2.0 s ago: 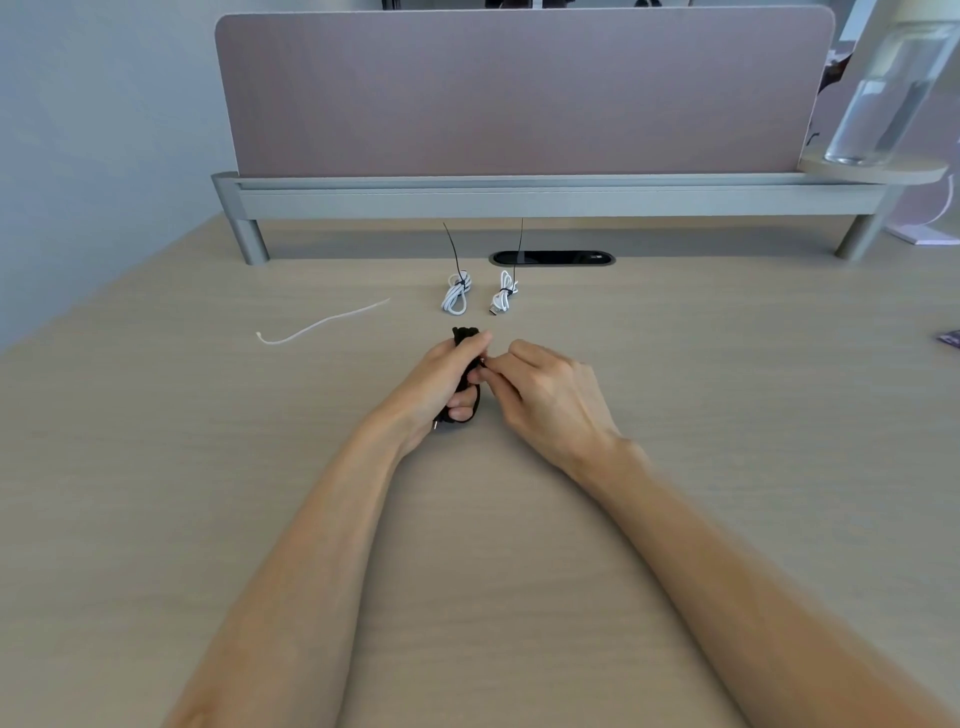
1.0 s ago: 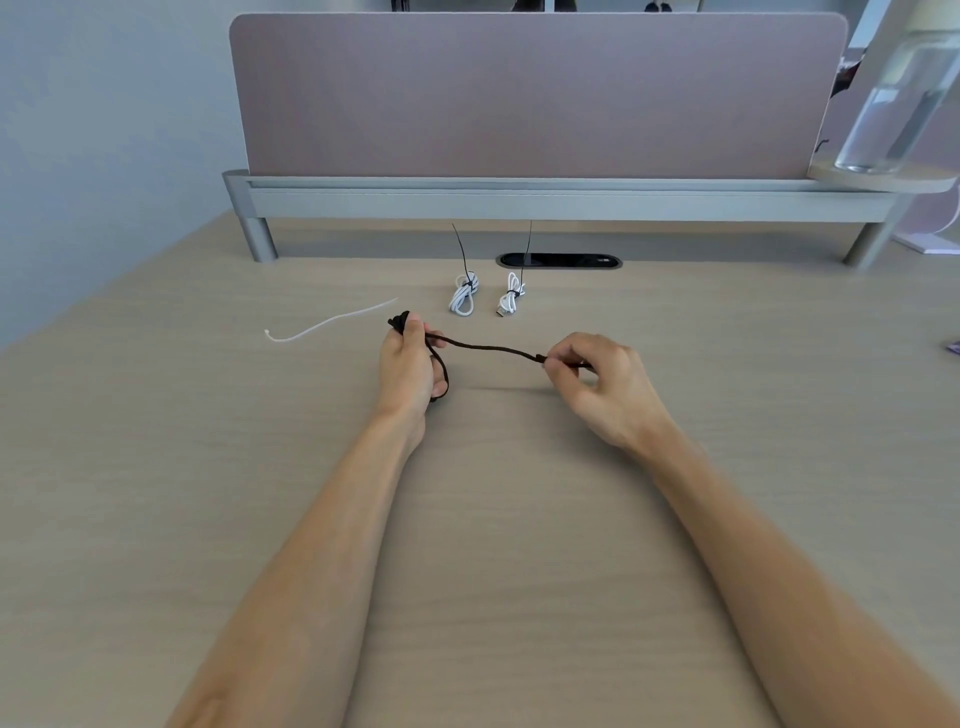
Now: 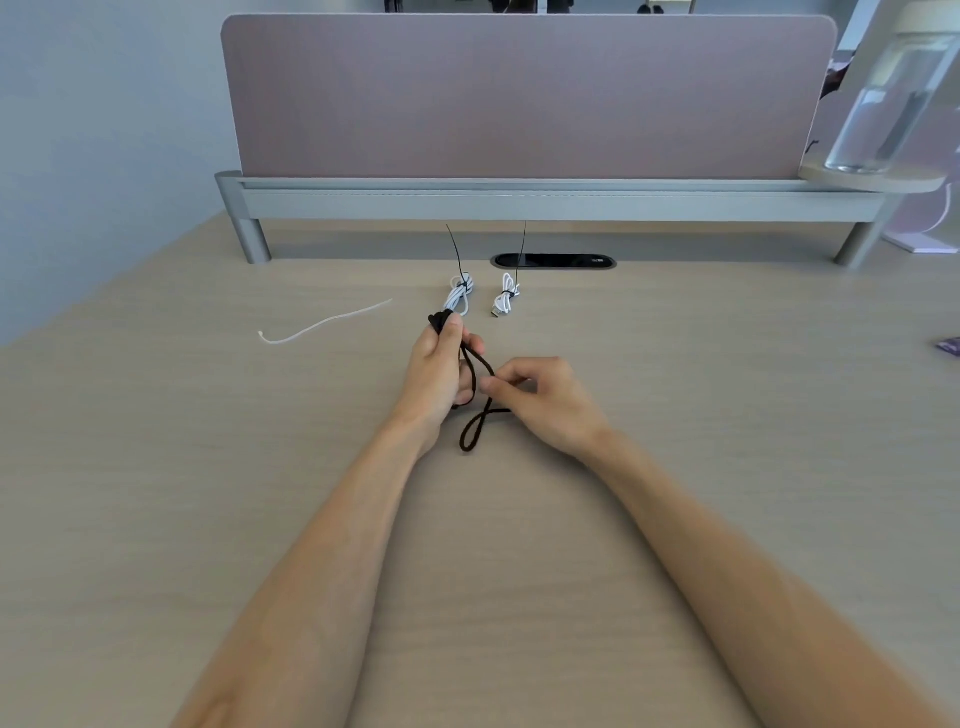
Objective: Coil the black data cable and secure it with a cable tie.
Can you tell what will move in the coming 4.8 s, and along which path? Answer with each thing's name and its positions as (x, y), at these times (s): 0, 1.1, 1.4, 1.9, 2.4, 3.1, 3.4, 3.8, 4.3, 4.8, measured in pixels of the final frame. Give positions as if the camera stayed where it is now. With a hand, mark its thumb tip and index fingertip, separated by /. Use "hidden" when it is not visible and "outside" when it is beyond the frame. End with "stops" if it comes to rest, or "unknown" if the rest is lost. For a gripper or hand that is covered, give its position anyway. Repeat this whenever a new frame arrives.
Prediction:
black data cable: (466, 365) (462, 362) (466, 366) (443, 372) (478, 372) (463, 377) (457, 364) (454, 362) (462, 364) (476, 365)
left hand: (452, 320)/(467, 341) (450, 319)/(472, 349) (465, 323)/(477, 346) (430, 314)/(444, 331) (491, 368)/(498, 387) (482, 326)/(480, 363) (453, 317)/(471, 342) (447, 310)/(469, 334) (449, 309)/(467, 335) (470, 313)/(497, 333)
right hand: (480, 380)/(487, 400) (504, 362)/(499, 381) (493, 370)/(493, 392) (468, 399)/(496, 425) (547, 348)/(559, 362) (491, 359)/(478, 361) (471, 379)/(481, 387) (476, 360)/(475, 362) (481, 357)/(479, 373) (462, 392)/(460, 393)

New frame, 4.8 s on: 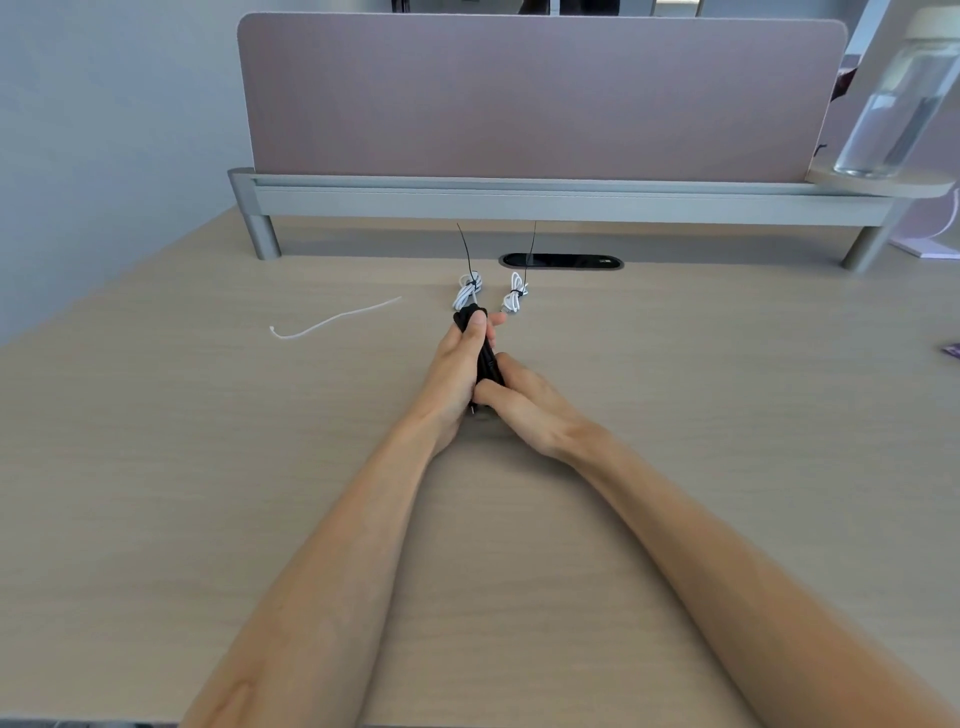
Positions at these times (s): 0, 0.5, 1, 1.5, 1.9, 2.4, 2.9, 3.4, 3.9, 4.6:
black data cable: (487, 362) (480, 353) (480, 320) (485, 316) (529, 345) (515, 351) (516, 352) (499, 379) (495, 392) (499, 382)
white cable tie: (334, 317) (334, 317) (336, 314) (386, 342) (455, 363) (454, 363) (465, 356) (475, 408) (511, 417) (489, 421)
left hand: (481, 310)/(509, 331) (458, 315)/(488, 332) (401, 308)/(393, 295) (428, 351)/(437, 336) (467, 386)/(500, 374) (471, 390)/(504, 375) (413, 305)/(427, 312) (478, 345)/(483, 348) (507, 344)/(506, 352) (502, 361)/(499, 377)
right hand: (473, 388)/(471, 389) (482, 369)/(501, 371) (489, 339)/(503, 347) (491, 338)/(506, 348) (526, 370)/(546, 381) (516, 375)/(536, 379) (524, 376)/(541, 383) (513, 388)/(533, 386) (503, 394)/(514, 384) (504, 383)/(514, 364)

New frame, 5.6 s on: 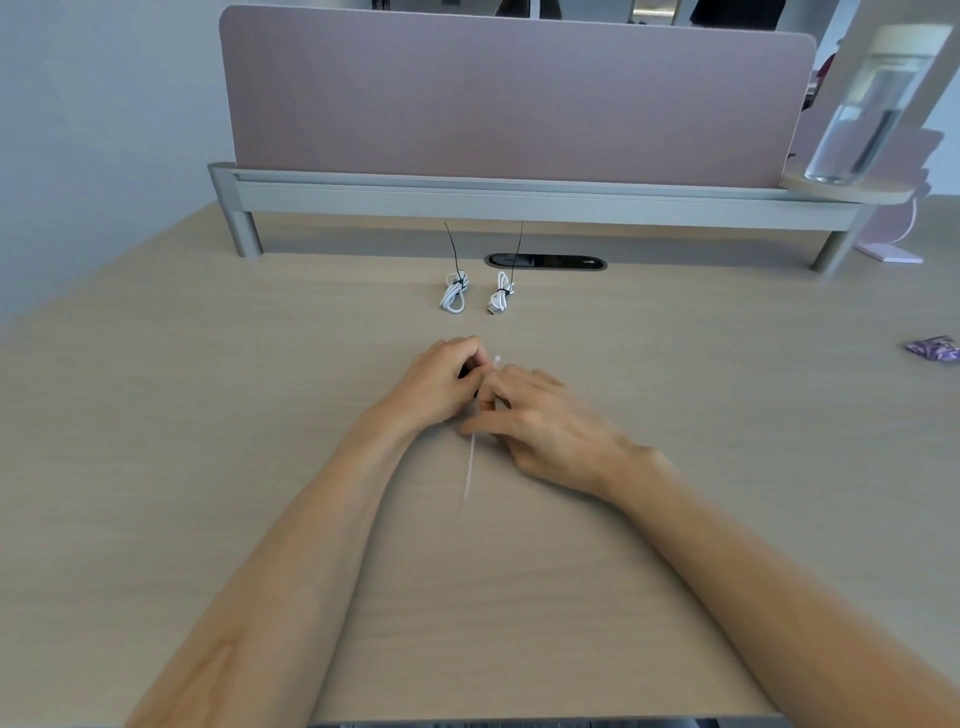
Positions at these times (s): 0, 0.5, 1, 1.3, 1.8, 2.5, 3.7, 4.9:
white cable tie: (474, 431) (505, 413) (507, 421) stops
right hand: (504, 419)/(462, 421) (518, 355)/(500, 373) (507, 371)/(497, 381) (509, 370)/(502, 385) (510, 370)/(502, 385) (510, 373)/(504, 390) (509, 375)/(505, 395) (506, 371)/(516, 395)

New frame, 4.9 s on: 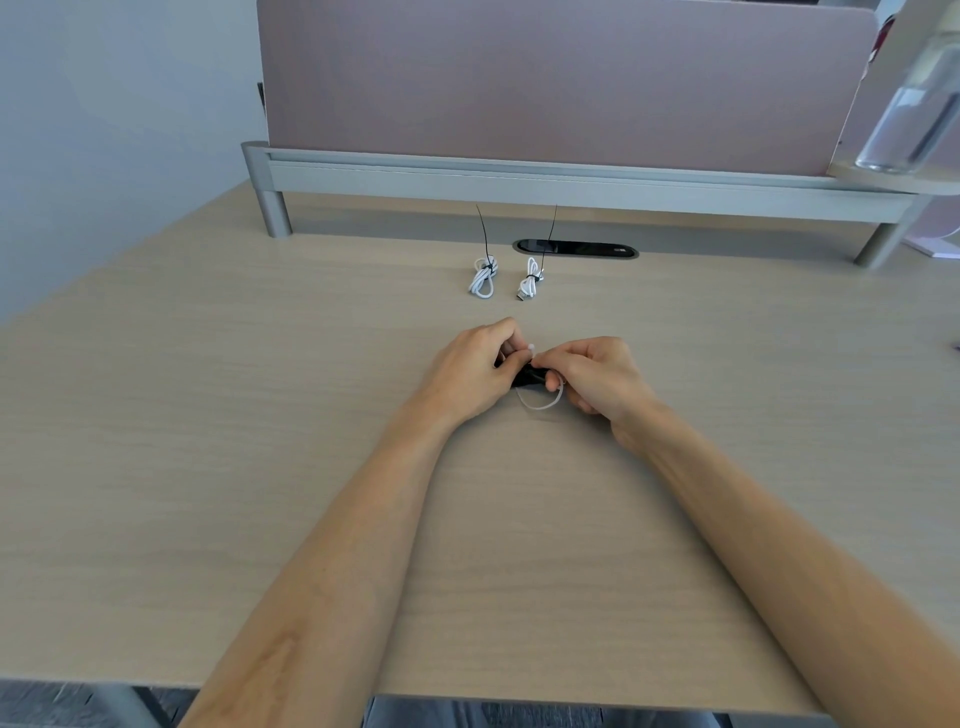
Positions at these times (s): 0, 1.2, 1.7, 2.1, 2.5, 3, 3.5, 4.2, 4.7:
black data cable: (528, 375) (531, 376) (530, 376) (534, 377) (532, 372) (537, 374) (542, 368) (541, 371) (590, 286)
white cable tie: (542, 408) (544, 406) (545, 401) (551, 378) (544, 320) (560, 314) (568, 309) (552, 296) (637, 255)
left hand: (528, 353)/(521, 360) (529, 356)/(523, 362) (528, 357)/(528, 363) (531, 360)/(527, 365) (524, 360)/(524, 367) (536, 357)/(538, 367) (541, 358)/(538, 366) (518, 366)/(531, 353) (508, 290)/(520, 309)
right hand: (537, 358)/(548, 381) (537, 357)/(554, 381) (537, 347)/(545, 373) (534, 331)/(530, 354) (566, 284)/(559, 290) (543, 327)/(543, 335) (565, 312)/(557, 326) (559, 372)/(547, 361) (600, 284)/(602, 301)

